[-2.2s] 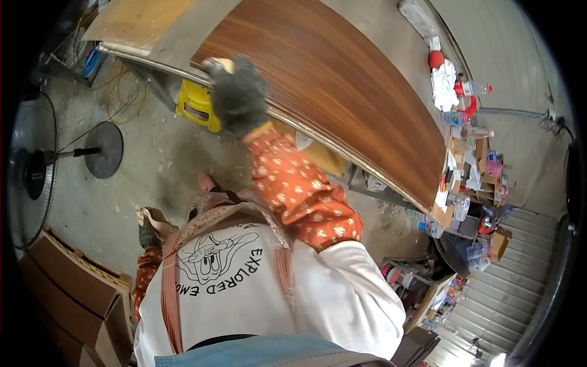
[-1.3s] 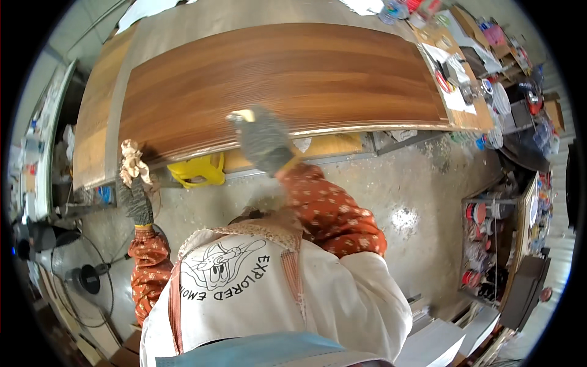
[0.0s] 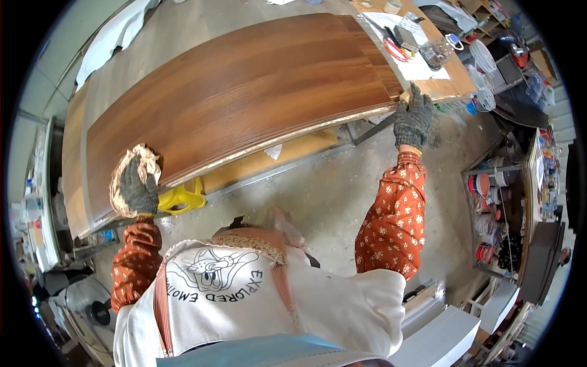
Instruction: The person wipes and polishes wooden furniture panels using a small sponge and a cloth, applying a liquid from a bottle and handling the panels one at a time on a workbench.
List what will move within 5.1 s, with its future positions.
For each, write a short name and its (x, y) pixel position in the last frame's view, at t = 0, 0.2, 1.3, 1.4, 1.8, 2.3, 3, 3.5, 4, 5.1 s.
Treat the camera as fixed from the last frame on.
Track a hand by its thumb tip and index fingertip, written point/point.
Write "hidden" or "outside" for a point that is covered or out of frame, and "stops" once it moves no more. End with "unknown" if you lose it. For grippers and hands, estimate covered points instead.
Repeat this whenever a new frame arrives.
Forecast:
crumpled beige cloth: (136, 176) (132, 180) (134, 184) (126, 194) (148, 204) (134, 216) (136, 155) (265, 105) (312, 88) (387, 38)
small yellow sponge: (405, 95) (328, 108) (240, 133) (214, 139) (140, 154) (130, 162) (348, 129) (427, 198) (427, 196) (441, 87)
left hand: (149, 172)/(136, 156) (148, 173)/(135, 157) (150, 175)/(136, 162) (138, 182)/(124, 173) (152, 205)/(140, 201) (145, 225)/(135, 222) (151, 156)/(145, 138) (296, 116)/(299, 93) (343, 110)/(350, 86) (383, 23)/(398, 27)
right hand: (403, 101)/(413, 85) (333, 114)/(331, 100) (251, 142)/(237, 124) (228, 145)/(210, 132) (155, 153)/(140, 151) (140, 162)/(130, 159) (339, 136)/(358, 122) (421, 199)/(437, 194) (423, 199)/(435, 195) (441, 89)/(447, 84)

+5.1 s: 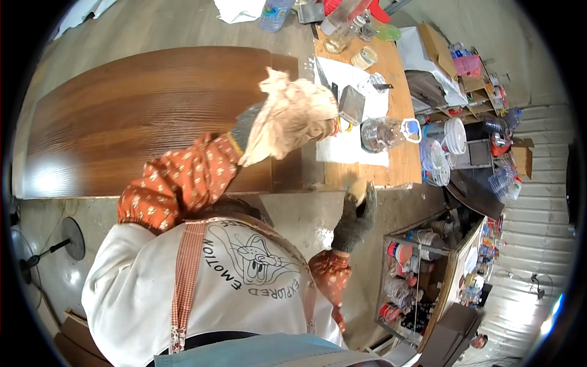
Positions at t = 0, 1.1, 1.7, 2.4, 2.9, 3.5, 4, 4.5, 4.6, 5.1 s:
crumpled beige cloth: (289, 115) (165, 247) (125, 205) (92, 200) (151, 254) (149, 236) (157, 246) (103, 205) (96, 172) (154, 170)
small yellow sponge: (358, 188) hidden (338, 73) stops
flat dark metal blade: (334, 94) hidden (195, 150) (242, 139) (208, 147) stops
small clear bottle with white cap: (341, 39) (341, 39) (341, 39) (341, 39) (351, 31) (269, 49) (177, 151) (189, 130) (192, 110) (349, 58)
left hand: (292, 90)/(320, 99) (145, 261)/(147, 245) (133, 195)/(119, 186) (96, 200)/(79, 200) (133, 268)/(129, 262) (126, 237)/(128, 225) (134, 250)/(133, 238) (101, 221)/(95, 208) (112, 188)/(97, 178) (175, 178)/(164, 158)
right hand: (354, 194)/(370, 186) (336, 75)/(333, 63) (239, 104)/(242, 87) (279, 119)/(281, 114) (324, 30)/(343, 21) (259, 66)/(265, 43) (196, 139)/(171, 131) (214, 131)/(192, 113) (208, 130)/(186, 104) (335, 58)/(346, 43)

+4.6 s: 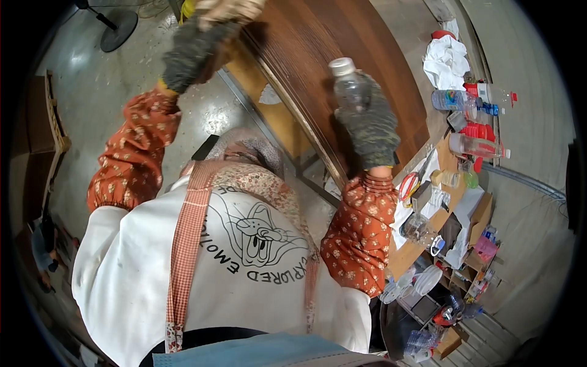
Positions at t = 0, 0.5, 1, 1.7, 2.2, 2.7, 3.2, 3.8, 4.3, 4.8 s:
crumpled beige cloth: (225, 14) (270, 77) (218, 30) (245, 76) (283, 146) (186, 27) outside (92, 118) (109, 51) (108, 55)
flat dark metal blade: (371, 141) (371, 141) (371, 141) (387, 167) (369, 158) (267, 94) outside hidden outside outside
small clear bottle with white cap: (349, 84) (445, 177) (443, 118) (442, 126) stops
left hand: (217, 40)/(220, 18) (274, 103)/(288, 81) (211, 39)/(210, 22) (255, 95)/(266, 76) (303, 183)/(314, 177) (201, 52)/(216, 25) outside (93, 103)/(95, 98) (107, 50)/(112, 43) (105, 52)/(112, 43)
right hand: (339, 109)/(351, 76) (441, 168)/(454, 168) (443, 109)/(453, 114) (360, 145)/(384, 132) (364, 140)/(372, 129) (342, 125)/(342, 118) (239, 21)/(249, 7) (180, 7)/outside (172, 20)/(180, 1) (182, 30)/(196, 13)

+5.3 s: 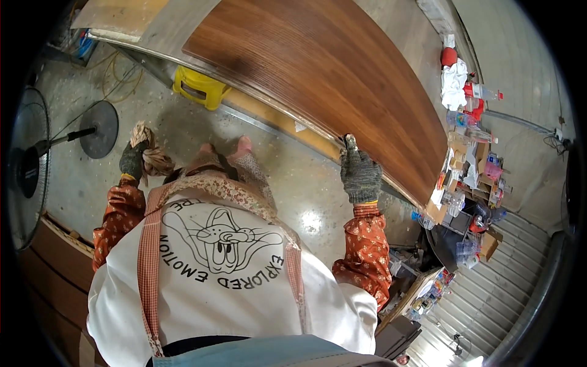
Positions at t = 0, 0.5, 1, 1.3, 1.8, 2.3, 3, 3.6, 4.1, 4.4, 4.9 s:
crumpled beige cloth: (151, 151) (150, 160) (155, 175) (145, 163) (186, 41) (171, 40) (421, 181) (444, 158) (425, 188) (426, 188) (463, 199)
flat dark metal blade: (346, 142) (336, 136) (228, 68) (209, 53) (264, 71) (317, 95) (364, 240) (388, 237) (426, 212) (441, 192) hidden
left hand: (144, 144)/(141, 137) (148, 151)/(142, 146) (149, 169)/(150, 168) (138, 158)/(139, 151) (203, 64)/(202, 36) (169, 32)/(170, 17) (389, 176)/(403, 170) (437, 163)/(436, 149) (408, 203)/(411, 202) (417, 206)/(416, 206) (435, 171)/(440, 164)
right hand: (345, 153)/(350, 134) (336, 147)/(339, 131) (230, 80)/(231, 60) (215, 59)/(220, 52) (278, 67)/(288, 50) (311, 106)/(319, 92) (361, 242)/(364, 237) (387, 238)/(387, 235) (424, 213)/(426, 211) (439, 194)/(440, 190) (435, 176)/(441, 172)

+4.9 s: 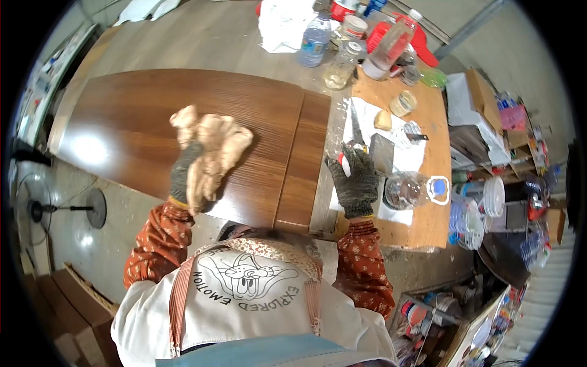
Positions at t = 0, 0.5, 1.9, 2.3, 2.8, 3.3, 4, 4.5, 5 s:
crumpled beige cloth: (213, 154) (168, 193) (242, 94) (208, 158) (309, 138) stops
brown wood-grain panel: (188, 133) (188, 133) (168, 122) (166, 125) (164, 135) (141, 154) (118, 126) (147, 143) (150, 156)
left hand: (185, 149)/(208, 131) (153, 186)/(160, 161) (234, 212)/(241, 222) (166, 233)/(165, 224) (158, 261)/(162, 254) (140, 286)/(121, 280) (68, 308)/(39, 287) (134, 306)/(137, 297) (142, 302)/(139, 288)
right hand: (333, 162)/(347, 147) (278, 134)/(296, 99) (251, 100)/(256, 71) (220, 164)/(221, 131) (280, 154)/(293, 119) (192, 240)/(184, 208) (122, 239)/(112, 198) (138, 150)/(132, 149) (148, 207)/(148, 211)

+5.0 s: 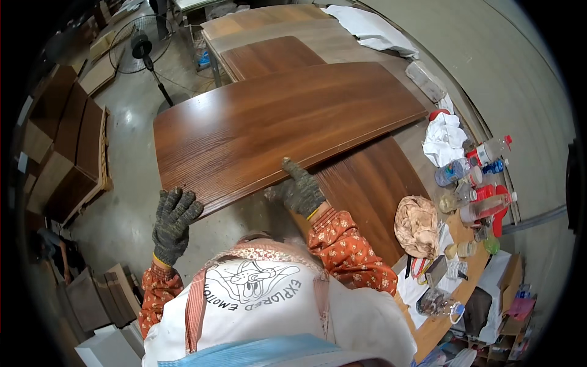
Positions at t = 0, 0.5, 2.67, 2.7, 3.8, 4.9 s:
crumpled beige cloth: (417, 226) (412, 220) (289, 69) (307, 70) (201, 73) (428, 181)
brown wood-grain panel: (280, 128) (284, 134) (285, 132) (283, 129) (266, 109) (292, 151)
left hand: (183, 217)/(199, 206) (180, 230)/(161, 217) (152, 136)/(158, 132) (153, 135)/(159, 131) (162, 131)/(168, 126) (132, 132)/(136, 130)
right hand: (281, 166)/(273, 168) (400, 205)/(424, 181) (295, 90)/(300, 84) (309, 86)/(315, 80) (200, 86)/(196, 74) (420, 197)/(431, 184)

